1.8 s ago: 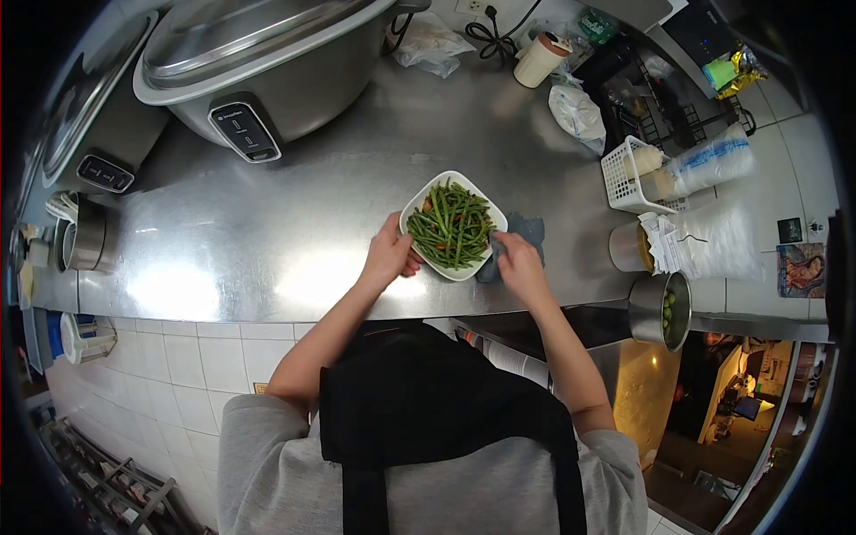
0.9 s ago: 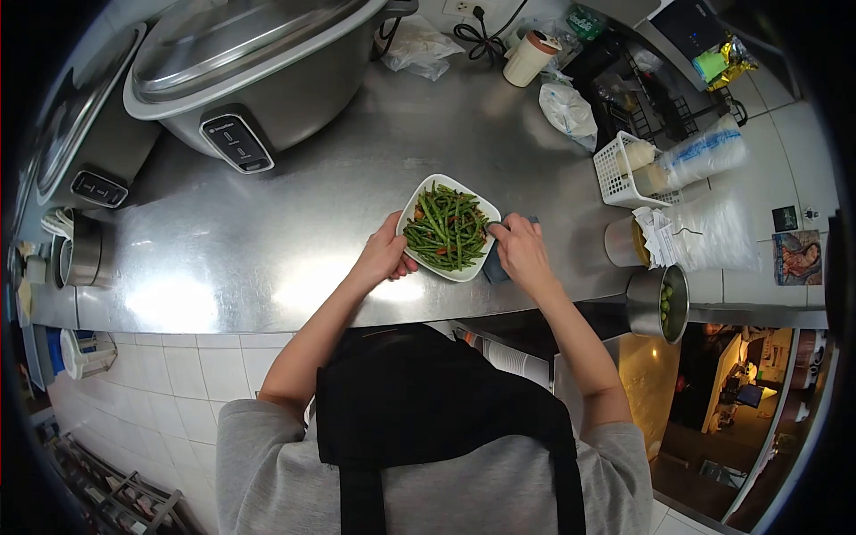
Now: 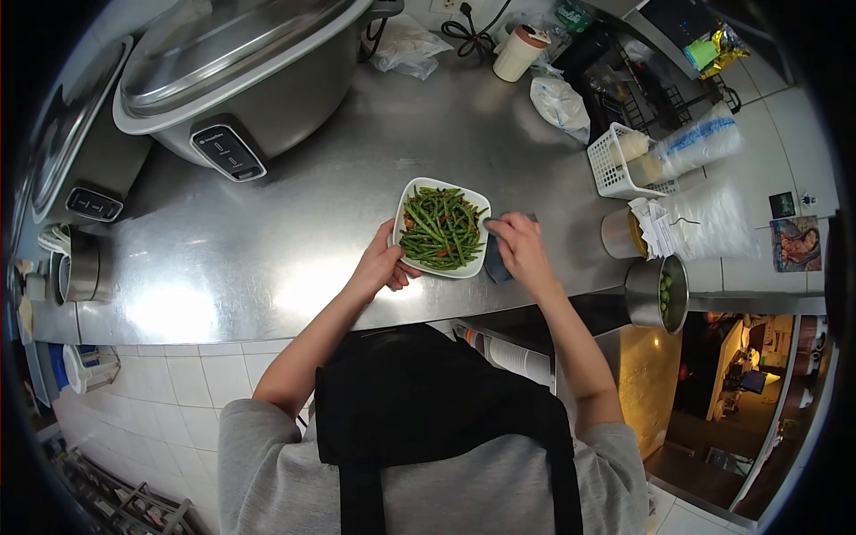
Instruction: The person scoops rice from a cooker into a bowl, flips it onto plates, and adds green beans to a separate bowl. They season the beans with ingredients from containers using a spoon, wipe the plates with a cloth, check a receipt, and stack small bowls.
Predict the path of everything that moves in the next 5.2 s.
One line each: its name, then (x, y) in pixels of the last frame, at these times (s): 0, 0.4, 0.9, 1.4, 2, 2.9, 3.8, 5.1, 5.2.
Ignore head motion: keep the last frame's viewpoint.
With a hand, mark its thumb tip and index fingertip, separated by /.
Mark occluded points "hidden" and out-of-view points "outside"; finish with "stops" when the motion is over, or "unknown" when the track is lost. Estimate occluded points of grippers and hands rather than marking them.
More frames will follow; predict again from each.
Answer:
white square bowl of green beans: (441, 227) (441, 228) (441, 230) (440, 231) (442, 231) (444, 237) (447, 236) (481, 219) (477, 220)
blue-gray cloth: (504, 251) (506, 249) (507, 248) (509, 253) (517, 249) (509, 260) (516, 264) (548, 247) (524, 251)
left hand: (396, 248)/(399, 218) (397, 249)/(398, 220) (397, 250)/(399, 220) (393, 245)/(399, 217) (395, 247)/(399, 216) (396, 224)/(408, 207) (398, 220)/(408, 203) (466, 158)/(463, 144) (463, 169)/(460, 168)
right hand: (503, 236)/(496, 222) (508, 243)/(500, 227) (499, 254)/(488, 242) (506, 220)/(494, 205) (526, 217)/(514, 207) (504, 246)/(494, 232) (501, 226)/(487, 221) (560, 239)/(570, 231) (533, 242)/(544, 233)

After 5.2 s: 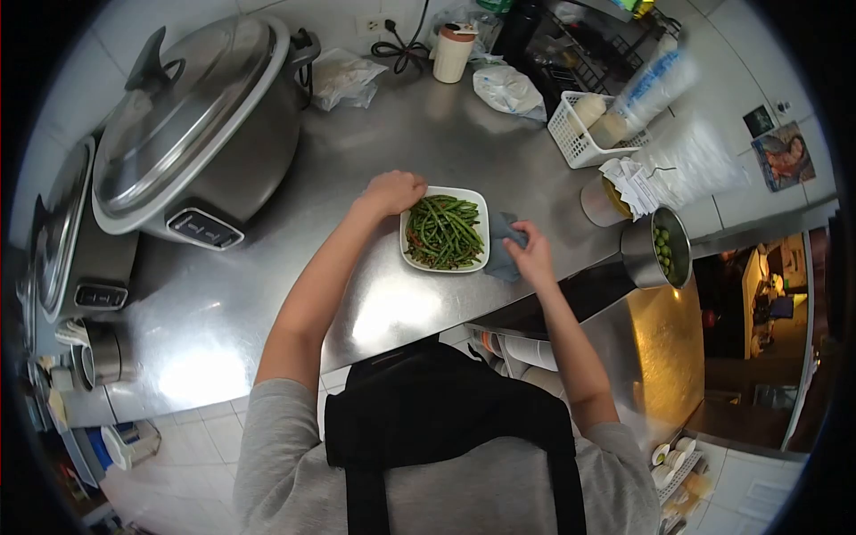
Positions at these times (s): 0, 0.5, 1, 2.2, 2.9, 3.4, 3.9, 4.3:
white square bowl of green beans: (444, 230) (396, 246) (453, 398) (615, 533) stops
blue-gray cloth: (504, 246) (469, 241) (473, 251) stops
metal spoon: hidden hidden hidden hidden (655, 532) (650, 530) outside outside
left hand: (419, 184)/(418, 183) (359, 264)/(362, 242) (403, 402)/(411, 376) (610, 529)/(616, 520) stops
right hand: (508, 236)/(518, 223) (459, 271)/(497, 235) (539, 473)/(564, 466) outside (662, 532)/(658, 531) outside/(657, 533) outside outside

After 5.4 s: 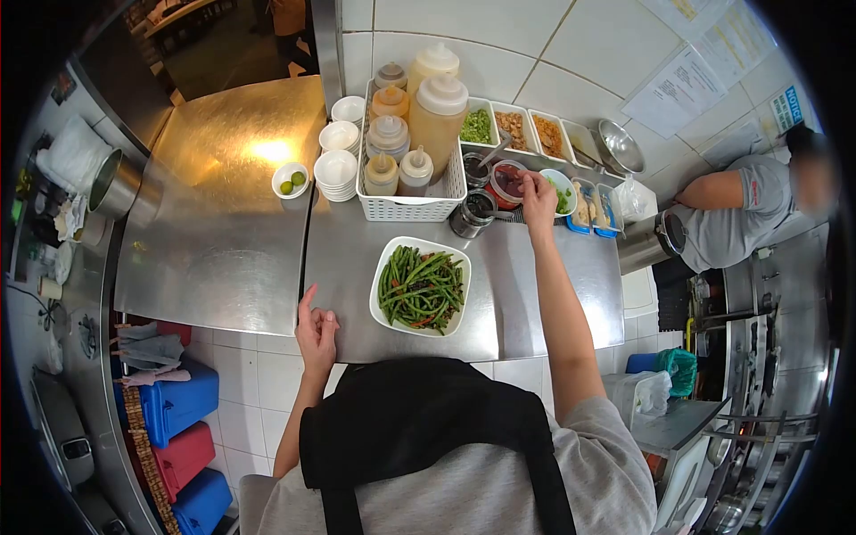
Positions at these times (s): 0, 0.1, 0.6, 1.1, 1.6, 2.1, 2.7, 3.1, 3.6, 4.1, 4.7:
oil-coated metal spoon: (516, 179) (525, 178) (550, 220) (454, 286) (458, 301) (455, 288) (530, 185) hidden hidden hidden hidden
small squeeze bottle of brown sauce: (415, 173) (415, 173) (415, 173) (415, 173) (415, 173) (415, 173) (415, 173) (415, 173) (452, 162) (466, 304) (498, 293)
left hand: (328, 308)/(314, 282) (329, 308)/(314, 282) (328, 309)/(316, 281) (327, 309)/(315, 282) (326, 309)/(313, 282) (326, 309)/(313, 281) (328, 309)/(314, 283) (328, 308)/(315, 283) (323, 312)/(316, 286) (352, 307)/(352, 283) (378, 314)/(379, 283)
right hand: (529, 169)/(523, 168) (537, 171)/(530, 171) (584, 222)/(574, 220) (492, 276)/(479, 277) (486, 310)/(479, 305) (492, 298)/(483, 292) (549, 185)/(544, 182) (454, 183)/(469, 149) (453, 157)/(483, 139) (444, 321)/(450, 285) (471, 312)/(482, 281)

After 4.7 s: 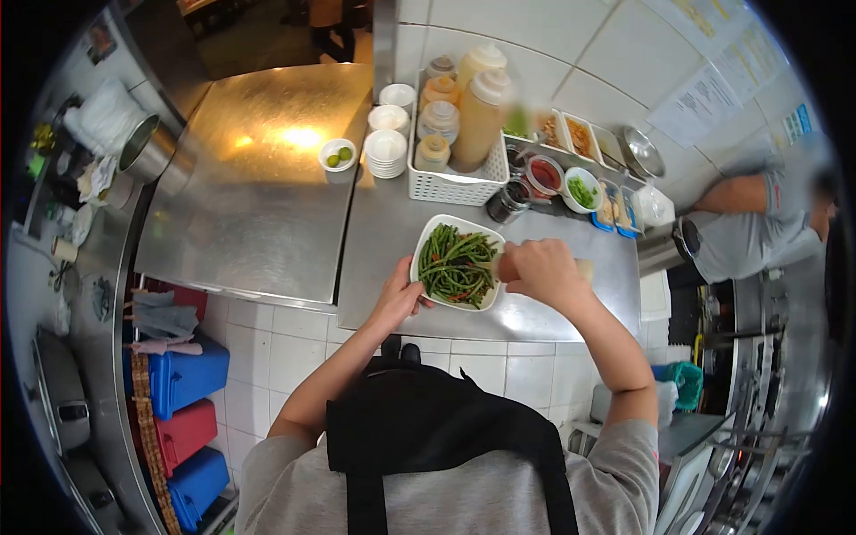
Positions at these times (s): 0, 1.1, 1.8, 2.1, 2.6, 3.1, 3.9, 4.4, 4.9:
white square bowl of green beans: (457, 263) (119, 355) (81, 330) stops
small squeeze bottle of brown sauce: (535, 269) hidden (642, 163) (642, 163) (642, 163) (642, 163) (642, 163) (642, 163) hidden
stack of small white bowls: hidden hidden hidden hidden hidden hidden (489, 333) (495, 407) (354, 466)
left hand: (418, 284)/(420, 256) (126, 416)/(115, 404) (133, 325)/(142, 309) (485, 241)/(458, 183) (532, 268)/(515, 201) (530, 266)/(509, 202) (531, 268)/(512, 204) (487, 337)/(473, 294) (299, 501)/(293, 461)
right hand: (509, 285)/(522, 256) (507, 93)/(522, 66) (450, 351)/(469, 363) (520, 374)/(525, 365) (489, 306)/(483, 305) (478, 288)/(473, 285) (496, 333)/(489, 324) (509, 393)/(493, 390) (363, 459)/(344, 434)

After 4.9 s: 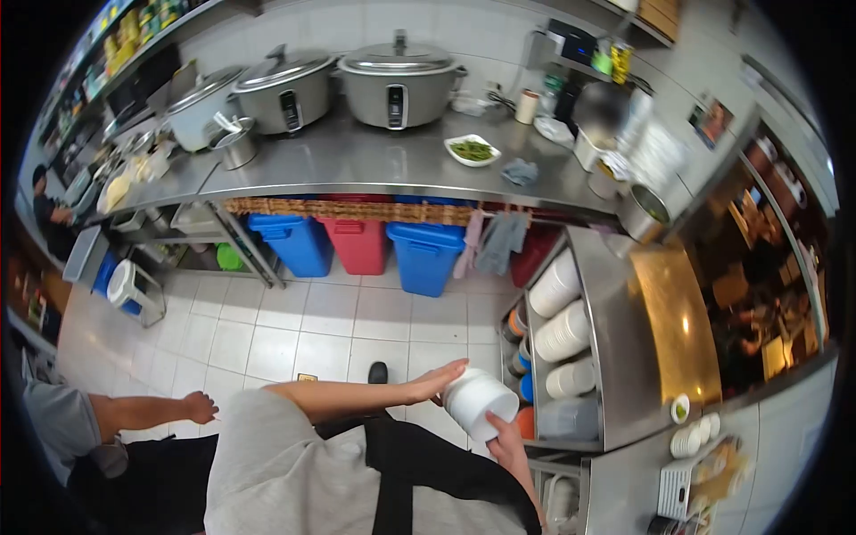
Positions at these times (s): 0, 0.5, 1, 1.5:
stack of small white bowls: (479, 404) (350, 198) (324, 138) (320, 120)
left hand: (461, 362)/(466, 356) (317, 174)/(336, 187) (315, 124)/(315, 135) (311, 110)/(312, 107)
right hand: (485, 410)/(490, 394) (358, 199)/(358, 193) (330, 120)/(334, 136) (377, 46)/(389, 37)

